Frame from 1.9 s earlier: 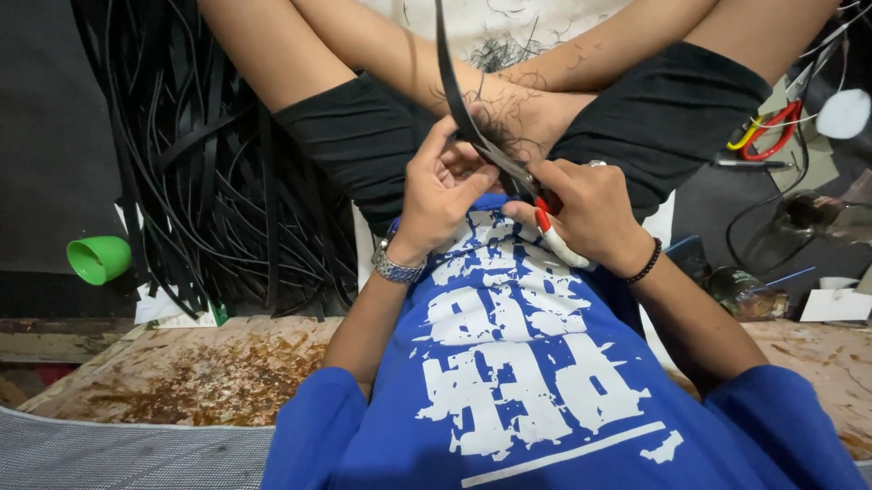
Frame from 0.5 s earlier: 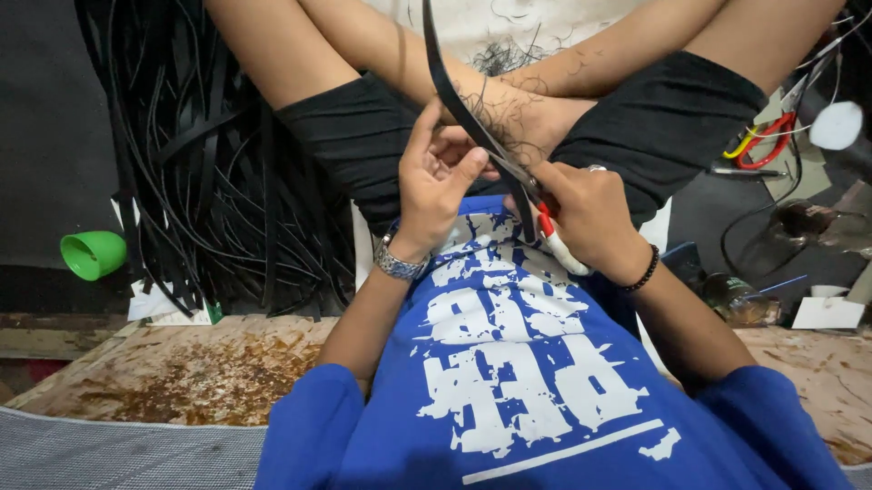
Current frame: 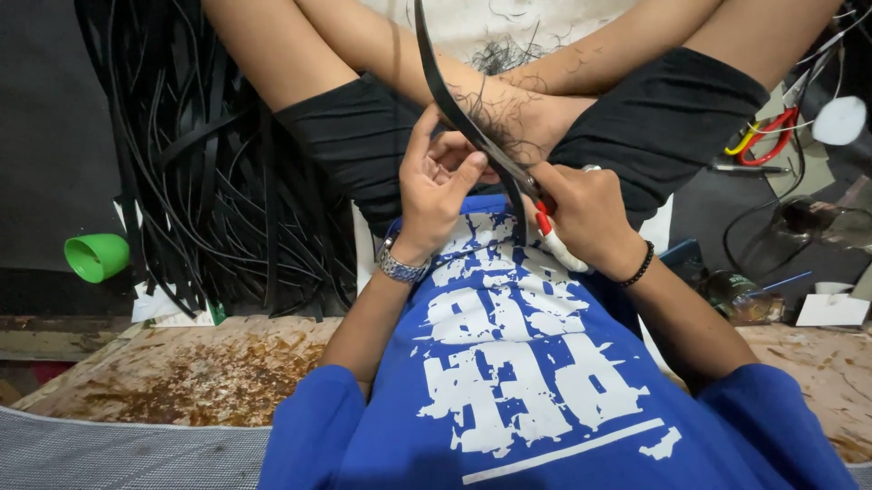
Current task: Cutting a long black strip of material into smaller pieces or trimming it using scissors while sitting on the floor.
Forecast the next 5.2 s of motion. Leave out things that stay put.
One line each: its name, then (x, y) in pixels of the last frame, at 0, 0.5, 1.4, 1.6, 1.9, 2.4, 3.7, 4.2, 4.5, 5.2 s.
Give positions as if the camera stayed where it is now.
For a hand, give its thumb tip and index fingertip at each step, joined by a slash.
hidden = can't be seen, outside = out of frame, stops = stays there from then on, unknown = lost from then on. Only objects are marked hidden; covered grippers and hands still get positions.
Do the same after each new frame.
long black strip: (463, 125) (471, 129) (473, 129) (476, 132) (482, 135) (483, 138) (496, 156) (499, 158) (501, 158) (507, 157)
scissors with red and white handles: (537, 204) (537, 203) (539, 201) (541, 200) (539, 196) (537, 192) (548, 205) (543, 200) (542, 195) (573, 200)
left hand: (480, 157)/(437, 97) (489, 169)/(452, 105) (480, 146)/(459, 107) (483, 148)/(461, 108) (491, 153)/(468, 108) (492, 156)/(465, 108) (477, 150)/(454, 114) (488, 160)/(465, 120) (499, 165)/(476, 125) (486, 143)/(479, 112)
right hand: (516, 204)/(538, 194) (517, 199)/(540, 194) (520, 198)/(549, 197) (526, 195)/(548, 192) (529, 185)/(539, 175) (523, 180)/(536, 174) (535, 197)/(551, 194) (536, 185)/(545, 183) (528, 178)/(542, 176) (537, 192)/(548, 200)

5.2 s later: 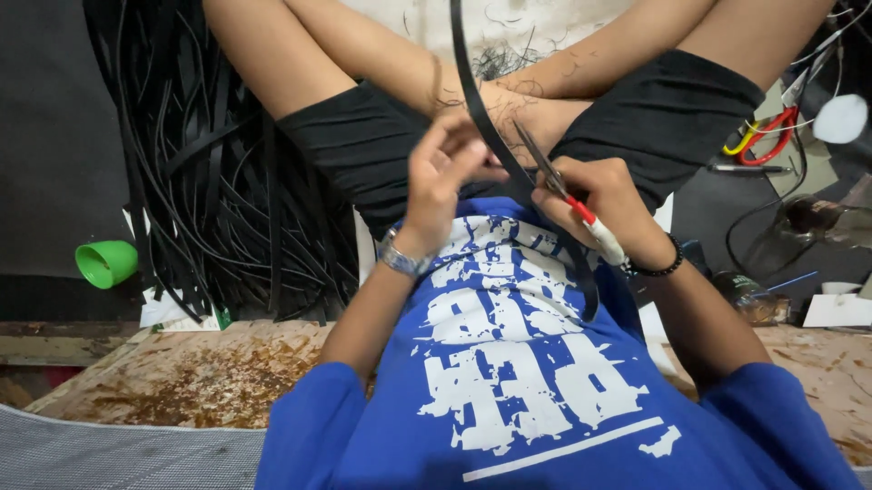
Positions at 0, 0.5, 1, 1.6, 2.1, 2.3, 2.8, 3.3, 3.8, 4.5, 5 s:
long black strip: (504, 157) (491, 147) (491, 146) (490, 150) (490, 154) (491, 148) stops
scissors with red and white handles: (570, 199) (564, 204) (550, 201) (545, 201) (569, 201) (572, 203) (544, 204) (542, 199) (549, 205) (540, 202) (540, 199)
left hand: (482, 144)/(476, 113) (468, 133)/(445, 99) (490, 153)/(467, 122) (502, 171)/(484, 136) (468, 136)/(458, 103) (463, 133)/(441, 95) (484, 152)/(456, 115) (498, 166)/(474, 126) (478, 145)/(468, 109) (477, 144)/(448, 112) (491, 159)/(464, 124)
right hand: (534, 191)/(546, 199) (540, 203)/(553, 184) (534, 192)/(553, 185) (528, 188)/(548, 188) (525, 191)/(544, 210) (540, 191)/(555, 184) (530, 190)/(548, 185) (531, 184)/(540, 178) (518, 199)/(532, 207) (528, 189)/(544, 186) (526, 190)/(545, 183)

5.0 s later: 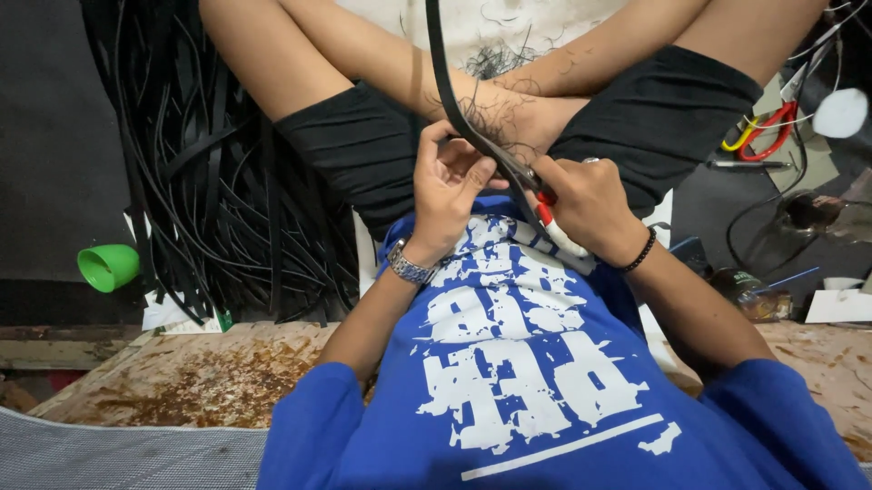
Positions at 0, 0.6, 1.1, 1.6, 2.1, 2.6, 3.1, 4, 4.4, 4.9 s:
long black strip: (485, 147) (491, 152) (489, 157) (504, 171) (513, 176) (505, 183) (514, 187) (513, 185) (519, 192) (520, 199)
scissors with red and white handles: (538, 199) (560, 190) (566, 211) (539, 204) (559, 189) (577, 211) (539, 206) (552, 217) (555, 203) (537, 201)
left hand: (488, 159)/(461, 124) (493, 165)/(468, 126) (445, 129)/(422, 94) (486, 157)/(460, 124) (496, 163)/(473, 129) (456, 134)/(440, 103) (483, 156)/(456, 121) (457, 128)/(446, 89) (453, 133)/(432, 94) (466, 146)/(438, 113)
right hand: (524, 190)/(543, 182) (525, 181)/(531, 181) (537, 199)/(553, 197) (526, 200)/(542, 187) (528, 178)/(541, 185) (551, 195)/(555, 190) (530, 195)/(545, 192) (526, 219)/(531, 212) (528, 194)/(549, 183) (528, 188)/(537, 184)

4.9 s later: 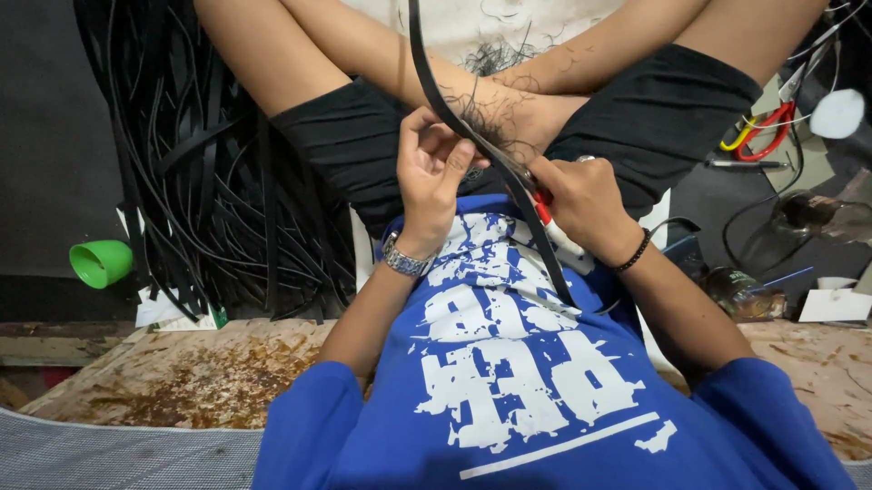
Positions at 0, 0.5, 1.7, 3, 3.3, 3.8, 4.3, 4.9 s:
long black strip: (520, 197) (523, 197) (525, 197) (525, 204) (527, 206) (529, 209) (523, 214) (528, 219)
scissors with red and white handles: (537, 200) (538, 199) (548, 204) (535, 198) (551, 197) (573, 190) (535, 199) (535, 196)
left hand: (467, 144)/(438, 110) (481, 157)/(454, 122) (453, 132)/(430, 105) (492, 159)/(475, 131) (493, 161)/(477, 133) (453, 119)/(445, 94) (472, 142)/(449, 115) (501, 162)/(483, 121)

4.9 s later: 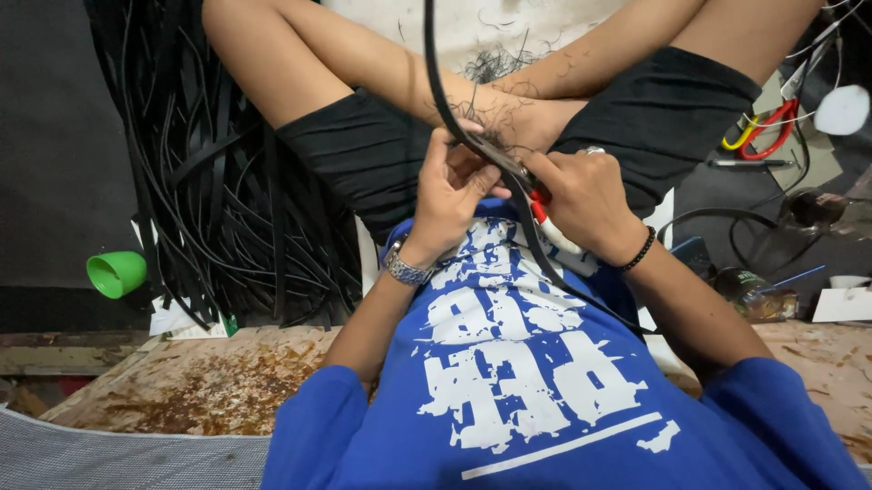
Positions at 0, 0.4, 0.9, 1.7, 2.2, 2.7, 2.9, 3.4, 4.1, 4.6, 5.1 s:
long black strip: (526, 220) (528, 220) (536, 225) (524, 223) (529, 222) (529, 222) (536, 221) (525, 205) (505, 194) stops
scissors with red and white handles: (534, 197) (536, 195) (558, 190) (529, 197) (534, 194) (535, 192) (557, 182) (571, 190) (530, 202) stops
left hand: (498, 165)/(479, 125) (500, 169)/(483, 124) (499, 171)/(473, 115) (469, 148)/(439, 107) (489, 158)/(464, 112) (504, 168)/(482, 119) (507, 171)/(487, 124) (436, 120)/(405, 67) (466, 148)/(435, 106) (472, 150)/(441, 106) (489, 160)/(460, 107)
right hand: (534, 180)/(533, 174) (534, 183)/(530, 173) (520, 183)/(523, 191) (517, 189)/(520, 178) (536, 177)/(528, 173) (537, 175)/(535, 172) (524, 169)/(529, 174) (535, 185)/(538, 194) (521, 193)/(528, 181) (527, 189)/(531, 180) (528, 183)/(528, 168)

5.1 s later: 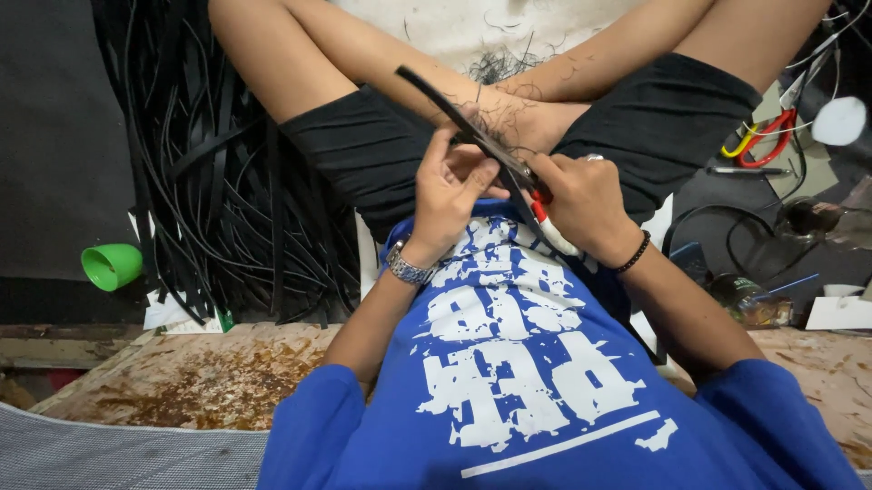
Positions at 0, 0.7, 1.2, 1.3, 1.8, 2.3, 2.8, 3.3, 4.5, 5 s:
long black strip: (515, 193) (504, 171) (505, 192) (505, 193) (516, 196) (522, 201) (523, 203) (526, 208) (258, 182) (137, 187)
scissors with red and white handles: (535, 197) (550, 201) (531, 202) (530, 199) (532, 191) (534, 187) (549, 178) (611, 129) (559, 153) (559, 153)
left hand: (493, 161)/(466, 106) (481, 148)/(462, 104) (462, 134)/(412, 81) (470, 141)/(422, 86) (486, 153)/(443, 98) (496, 162)/(460, 105) (501, 167)/(470, 111) (457, 144)/(455, 117) (61, 208)/(54, 196) (31, 400)/(30, 394)
right hand: (531, 185)/(532, 169) (514, 188)/(526, 196) (514, 194)/(520, 172) (510, 189)/(516, 166) (523, 180)/(531, 172) (539, 171)/(535, 162) (543, 161)/(551, 154) (599, 161)/(609, 125) (560, 167)/(547, 128) unknown

